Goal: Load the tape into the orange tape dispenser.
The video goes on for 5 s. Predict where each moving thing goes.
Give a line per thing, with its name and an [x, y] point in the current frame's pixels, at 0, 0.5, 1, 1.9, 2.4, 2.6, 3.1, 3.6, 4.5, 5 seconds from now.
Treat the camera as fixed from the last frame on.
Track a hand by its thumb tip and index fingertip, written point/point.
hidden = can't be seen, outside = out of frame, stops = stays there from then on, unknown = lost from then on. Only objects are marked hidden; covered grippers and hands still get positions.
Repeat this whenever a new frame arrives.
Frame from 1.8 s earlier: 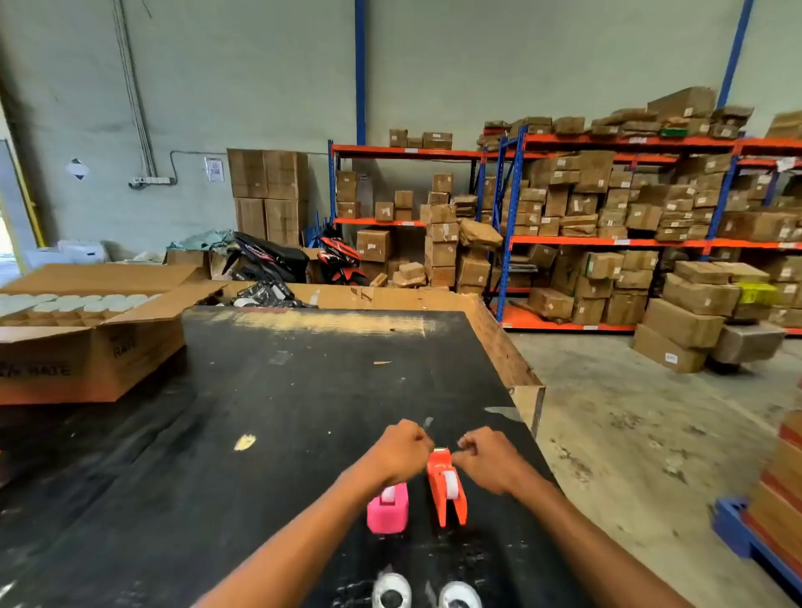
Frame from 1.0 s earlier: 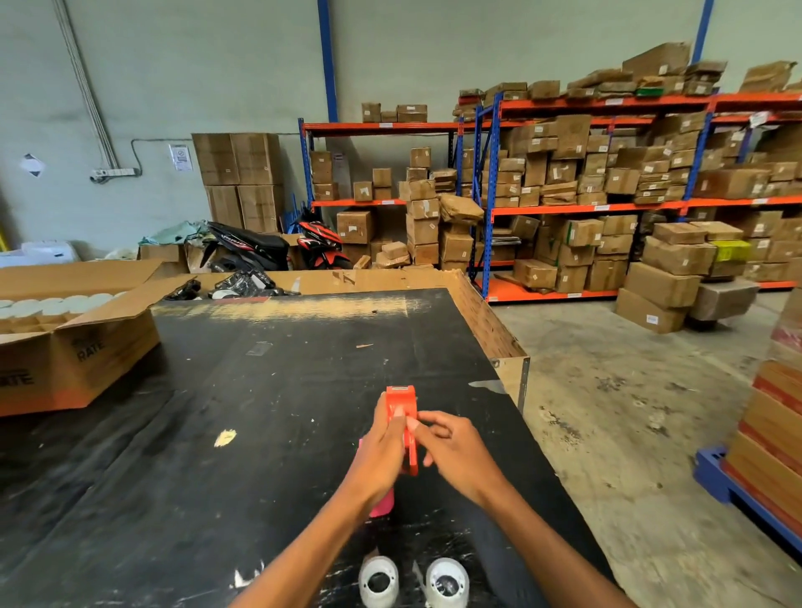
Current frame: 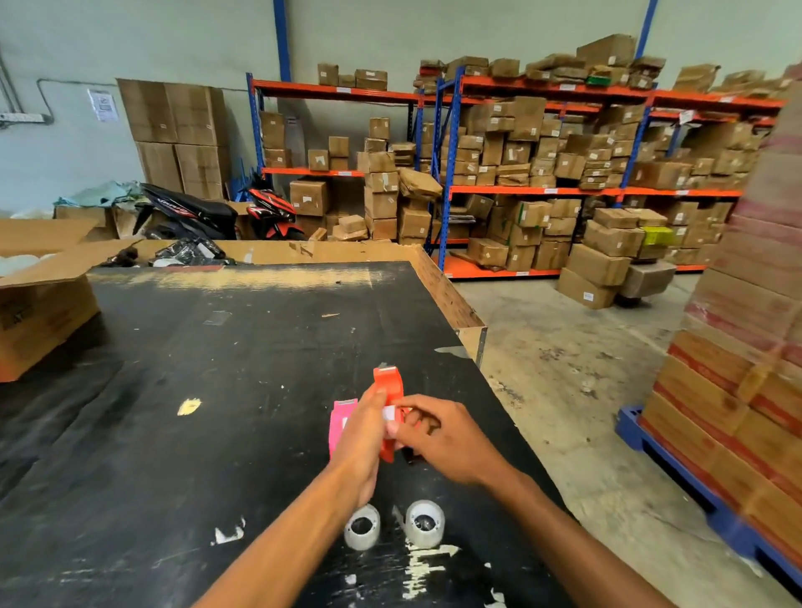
orange tape dispenser body: [388, 404] [397, 430] [331, 435] [321, 416] [323, 413] [330, 411] [328, 409] [328, 406] [334, 376] [336, 367]
orange dispenser side cover: [409, 432] [409, 432] [409, 432] [410, 426] [384, 406] [352, 404] [347, 407] [342, 402] [347, 382] [348, 374]
white empty tape core: [391, 417] [487, 505] stops
clear tape roll: [425, 523] [425, 523] [397, 476] [336, 424] [333, 419] [337, 419] [333, 418] [332, 417] [333, 391] [335, 380]
left hand: [387, 391]/[410, 397] [399, 415]/[415, 419] [338, 422]/[343, 422] [320, 403]/[334, 410] [321, 396]/[341, 405] [324, 389]/[349, 408] [319, 384]/[332, 371] [316, 377]/[348, 390] [317, 356]/[328, 330] [320, 343]/[332, 328]
right hand: [387, 424]/[383, 413] [465, 510]/[481, 475] [394, 466]/[393, 443] [391, 389]/[392, 399] [377, 401]/[376, 390] [347, 395]/[342, 381] [345, 394]/[336, 379] [347, 386]/[332, 418] [355, 329]/[332, 349] [354, 331]/[333, 329]

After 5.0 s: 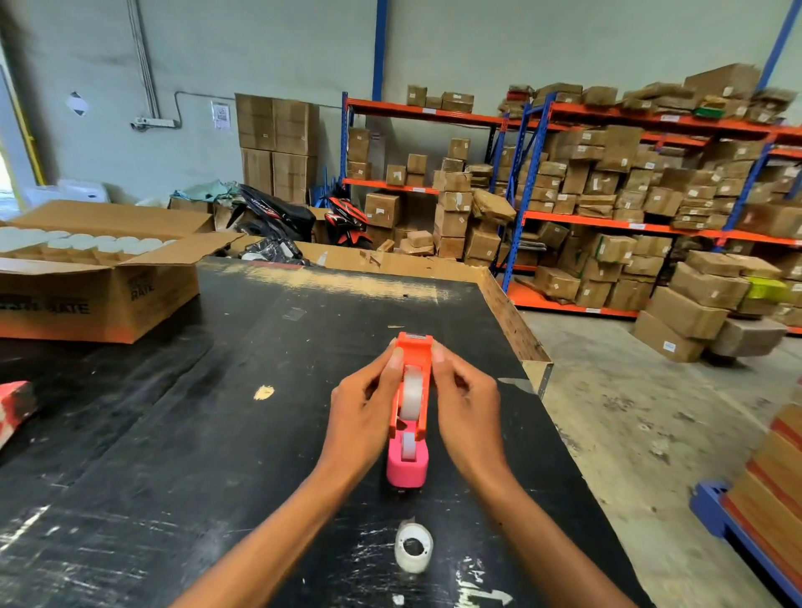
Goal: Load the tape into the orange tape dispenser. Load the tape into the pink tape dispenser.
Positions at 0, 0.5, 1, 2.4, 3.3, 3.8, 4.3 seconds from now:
orange tape dispenser body: [411, 381] [414, 393] [429, 422] [477, 424] [481, 444] [465, 440] [465, 440]
orange dispenser side cover: [426, 391] [426, 403] [442, 426] [480, 428] [482, 457] stops
white empty tape core: [409, 445] [409, 445] [409, 445] [409, 445] [409, 445] [407, 447] [407, 427]
clear tape roll: [411, 394] [414, 403] [421, 426] [471, 425] [475, 448] hidden hidden
left hand: [403, 356]/[413, 342] [403, 367]/[415, 353] [419, 379]/[440, 386] [463, 392]/[483, 429] [459, 436]/[475, 436] [425, 482]/[413, 452] [416, 487]/[404, 428]
right hand: [435, 349]/[414, 344] [403, 409]/[405, 379] [431, 353]/[428, 353] [489, 408]/[466, 425] [493, 416]/[488, 441] [400, 434]/[416, 442] [406, 421]/[420, 435]

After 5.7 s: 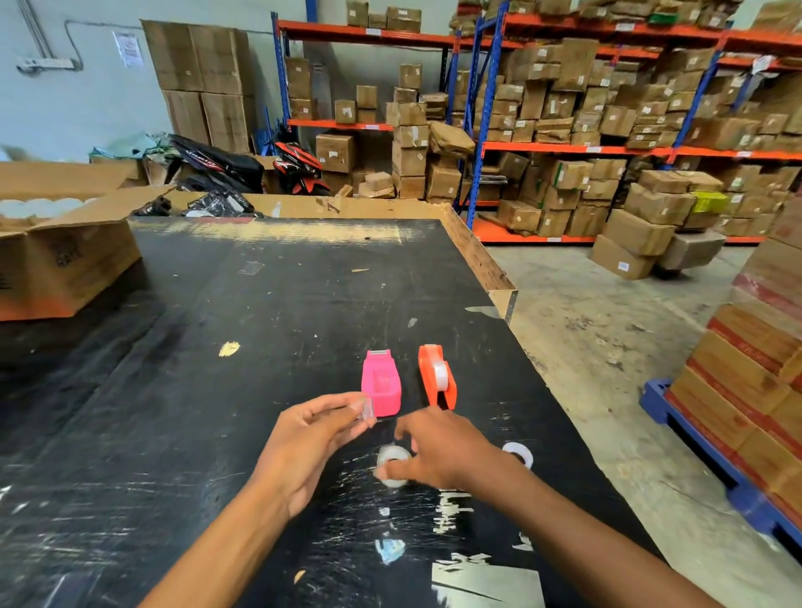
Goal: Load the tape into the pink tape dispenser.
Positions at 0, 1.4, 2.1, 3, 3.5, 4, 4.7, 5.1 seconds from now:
clear tape roll: [393, 465] [378, 383] [387, 378] [385, 374] [383, 348] [389, 347] [382, 379] [381, 378]
left hand: [360, 407]/[369, 398] [364, 375]/[368, 361] [376, 377]/[385, 360] [375, 375]/[388, 382] [376, 352]/[379, 341] [359, 367]/[357, 346] [363, 375]/[367, 365] [363, 375]/[369, 364]
right hand: [376, 469]/[403, 445] [375, 403]/[382, 345] [385, 396]/[397, 330] [384, 394]/[386, 360] [385, 355]/[380, 330] [389, 336]/[395, 328] [371, 377]/[381, 364] [376, 370]/[382, 368]

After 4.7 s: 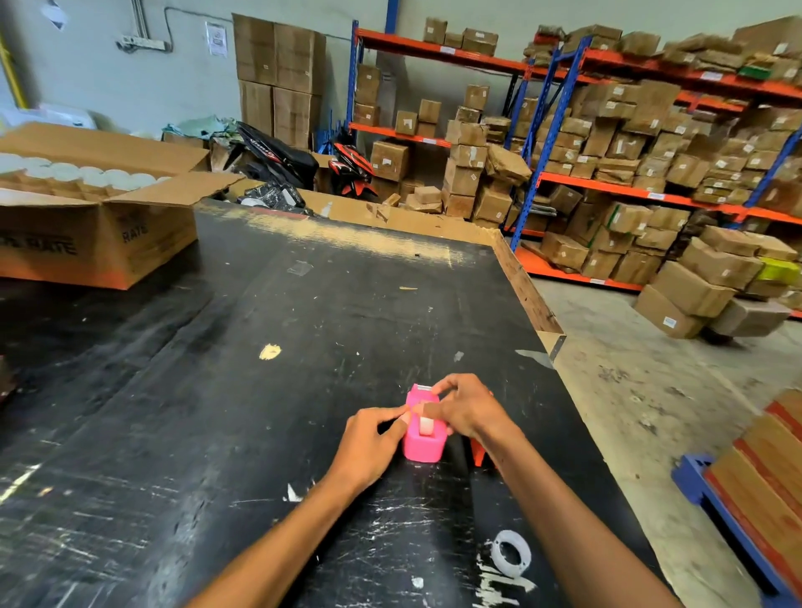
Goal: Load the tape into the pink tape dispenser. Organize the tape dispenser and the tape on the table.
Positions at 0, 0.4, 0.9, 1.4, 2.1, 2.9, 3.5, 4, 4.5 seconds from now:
white empty tape core: [565, 550] [565, 550] [565, 550] [565, 550] [565, 550] [565, 550] [494, 518] [362, 430] [360, 432]
white empty tape core: [510, 553] [510, 553] [510, 553] [510, 553] [510, 553] [510, 553] [439, 505] [318, 424] [324, 424]
left hand: [408, 413]/[412, 401] [409, 413]/[415, 401] [423, 424]/[423, 400] [426, 419]/[425, 401] [427, 417]/[423, 401] [478, 434]/[478, 423] [455, 528]/[447, 510] [324, 432]/[323, 424] [331, 431]/[336, 406]
right hand: [413, 415]/[427, 402] [422, 409]/[427, 408] [426, 403]/[431, 401] [425, 379]/[431, 378] [429, 390]/[422, 393] [515, 412]/[523, 435] [486, 533]/[481, 497] [362, 440]/[365, 413] [362, 434]/[365, 412]

